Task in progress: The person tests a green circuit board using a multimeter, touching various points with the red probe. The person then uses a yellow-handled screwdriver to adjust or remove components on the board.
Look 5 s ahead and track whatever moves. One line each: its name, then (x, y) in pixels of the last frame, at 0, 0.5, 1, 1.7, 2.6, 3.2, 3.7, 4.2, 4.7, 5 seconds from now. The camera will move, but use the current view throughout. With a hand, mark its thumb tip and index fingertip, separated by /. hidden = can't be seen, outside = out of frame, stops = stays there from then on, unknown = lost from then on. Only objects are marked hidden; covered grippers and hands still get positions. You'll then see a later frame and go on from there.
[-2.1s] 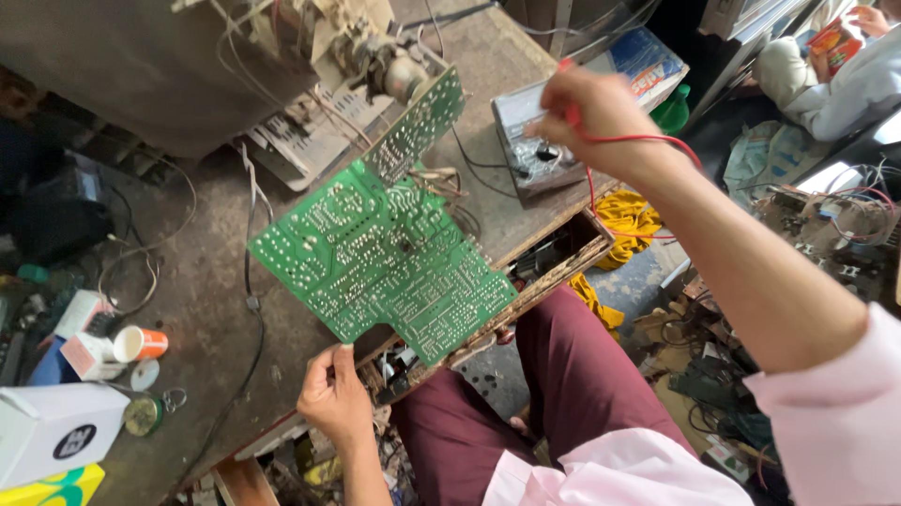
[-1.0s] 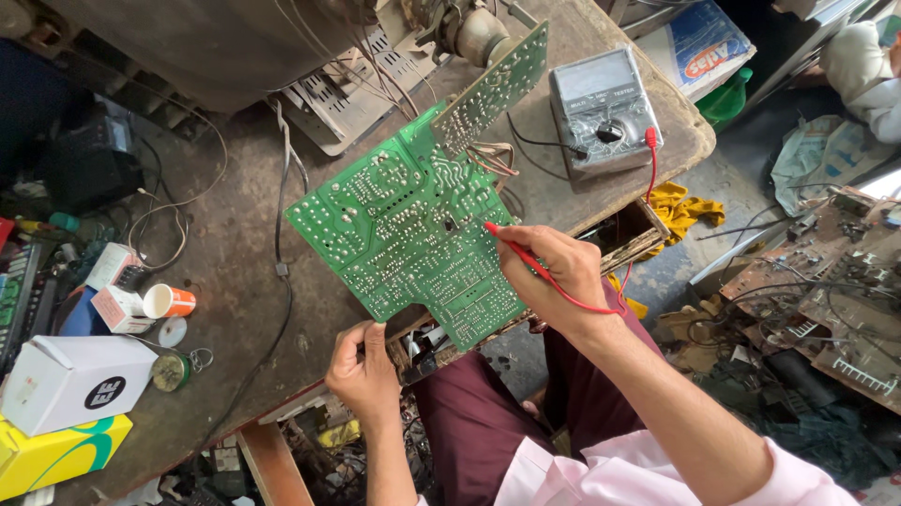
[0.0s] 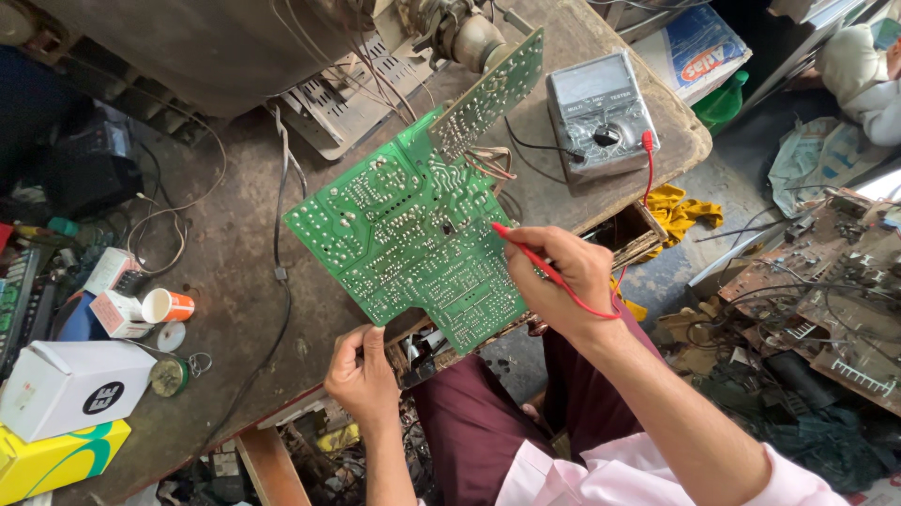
red multimeter probe: (529, 254) (539, 270) (518, 256) (525, 259) (507, 269) (506, 269) (505, 267) (521, 263) stops
right hand: (510, 247)/(511, 233) (520, 254)/(528, 253) (498, 248)/(503, 238) (503, 251)/(513, 244) (485, 262)/(499, 257) (487, 262)/(498, 258) (484, 262)/(496, 257) (499, 255)/(510, 251) stops

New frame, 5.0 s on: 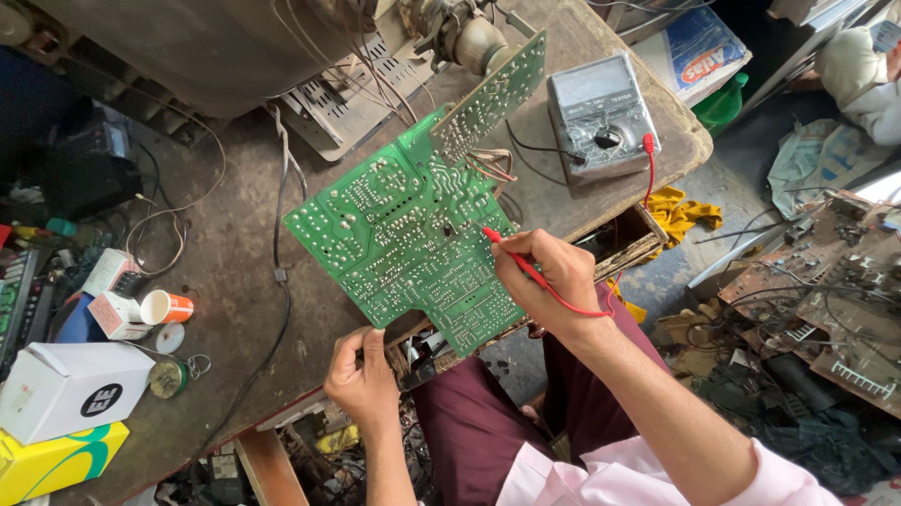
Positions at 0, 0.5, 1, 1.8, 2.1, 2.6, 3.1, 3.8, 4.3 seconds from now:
red multimeter probe: (517, 260) (517, 259) (517, 259) (588, 112) (587, 117) (585, 124) stops
right hand: (497, 253)/(510, 249) (496, 252)/(510, 248) (499, 251)/(512, 249) (601, 140)/(596, 123) (600, 138)/(596, 125) (617, 136)/(602, 137) (611, 134)/(603, 135) stops

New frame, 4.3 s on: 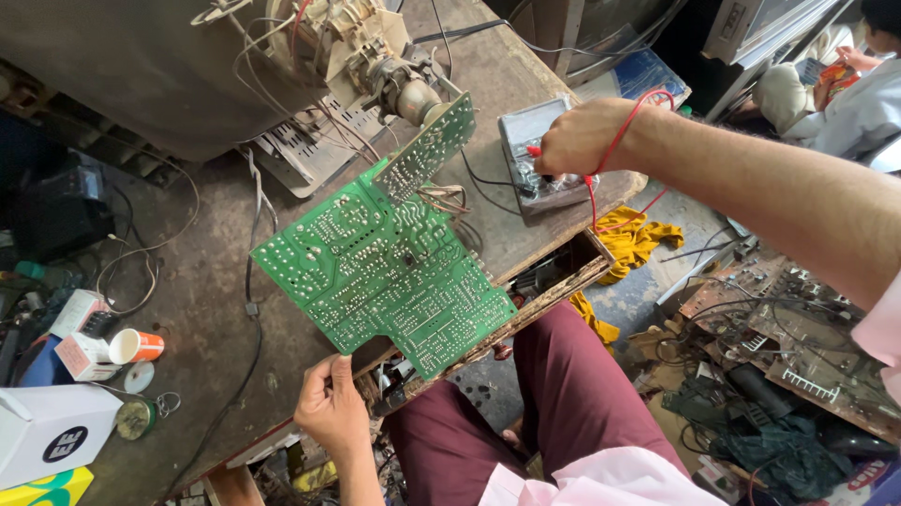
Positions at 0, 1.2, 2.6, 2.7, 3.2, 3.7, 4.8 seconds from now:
red multimeter probe: (535, 152) (613, 239) (513, 298) (508, 300) (496, 296) (500, 298) (510, 297)
right hand: (563, 166)/(559, 164) (580, 233)/(569, 216) (489, 289)/(490, 277) (486, 292)/(486, 281) (477, 293)/(476, 281) (480, 294)/(477, 282) (485, 288)/(485, 280)

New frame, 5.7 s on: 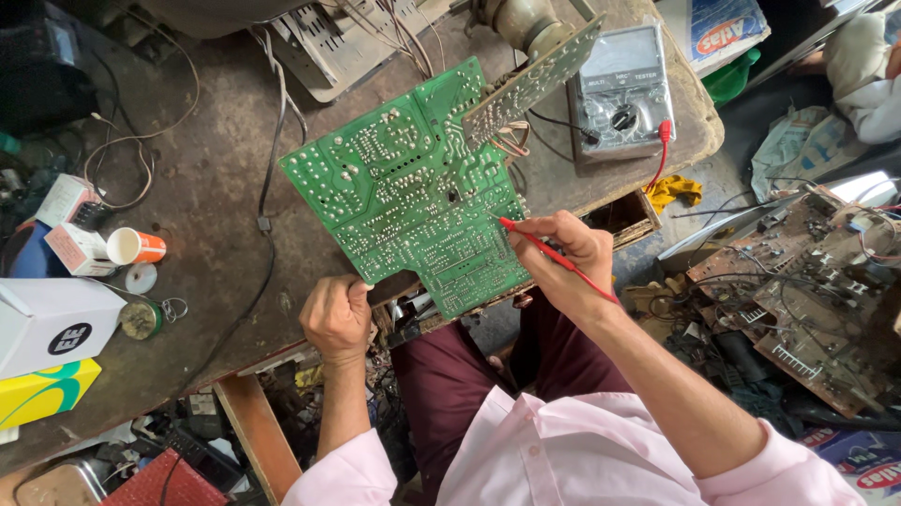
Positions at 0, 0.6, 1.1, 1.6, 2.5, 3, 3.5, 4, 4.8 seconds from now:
red multimeter probe: (539, 245) (536, 249) (538, 247) (545, 245) (467, 244) (467, 245) (465, 246) (460, 242) (457, 247)
right hand: (517, 236)/(519, 230) (517, 240)/(518, 232) (519, 237)/(521, 231) (522, 236)/(522, 230) (448, 232)/(451, 226) (449, 233)/(453, 230) (446, 233)/(451, 231) (442, 231)/(446, 228) (442, 238)/(443, 232)

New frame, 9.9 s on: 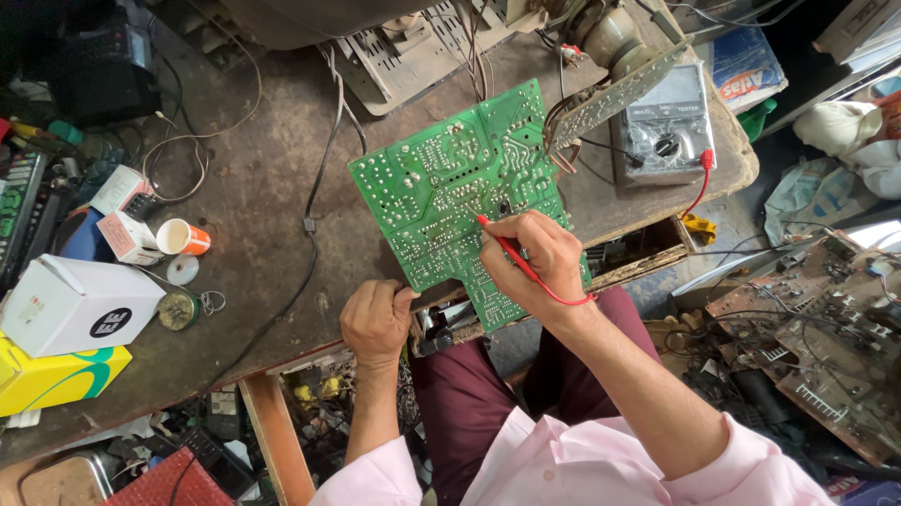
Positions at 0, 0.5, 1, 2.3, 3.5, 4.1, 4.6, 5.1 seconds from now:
red multimeter probe: (507, 249) (511, 250) (514, 251) (531, 283) (643, 415) hidden hidden hidden
green circuit board: (467, 209) (469, 209) (469, 209) (469, 210) (478, 240) stops
black power cord: (303, 287) (303, 287) (303, 287) (303, 287) (290, 294) (307, 315) (268, 354) (299, 300)
left hand: (417, 283)/(396, 288) (417, 283)/(396, 288) (417, 284)/(395, 288) (417, 284)/(394, 290) (325, 415)/(343, 410) (540, 452)/(536, 450) (481, 481)/(471, 477) (235, 297)/(216, 324)

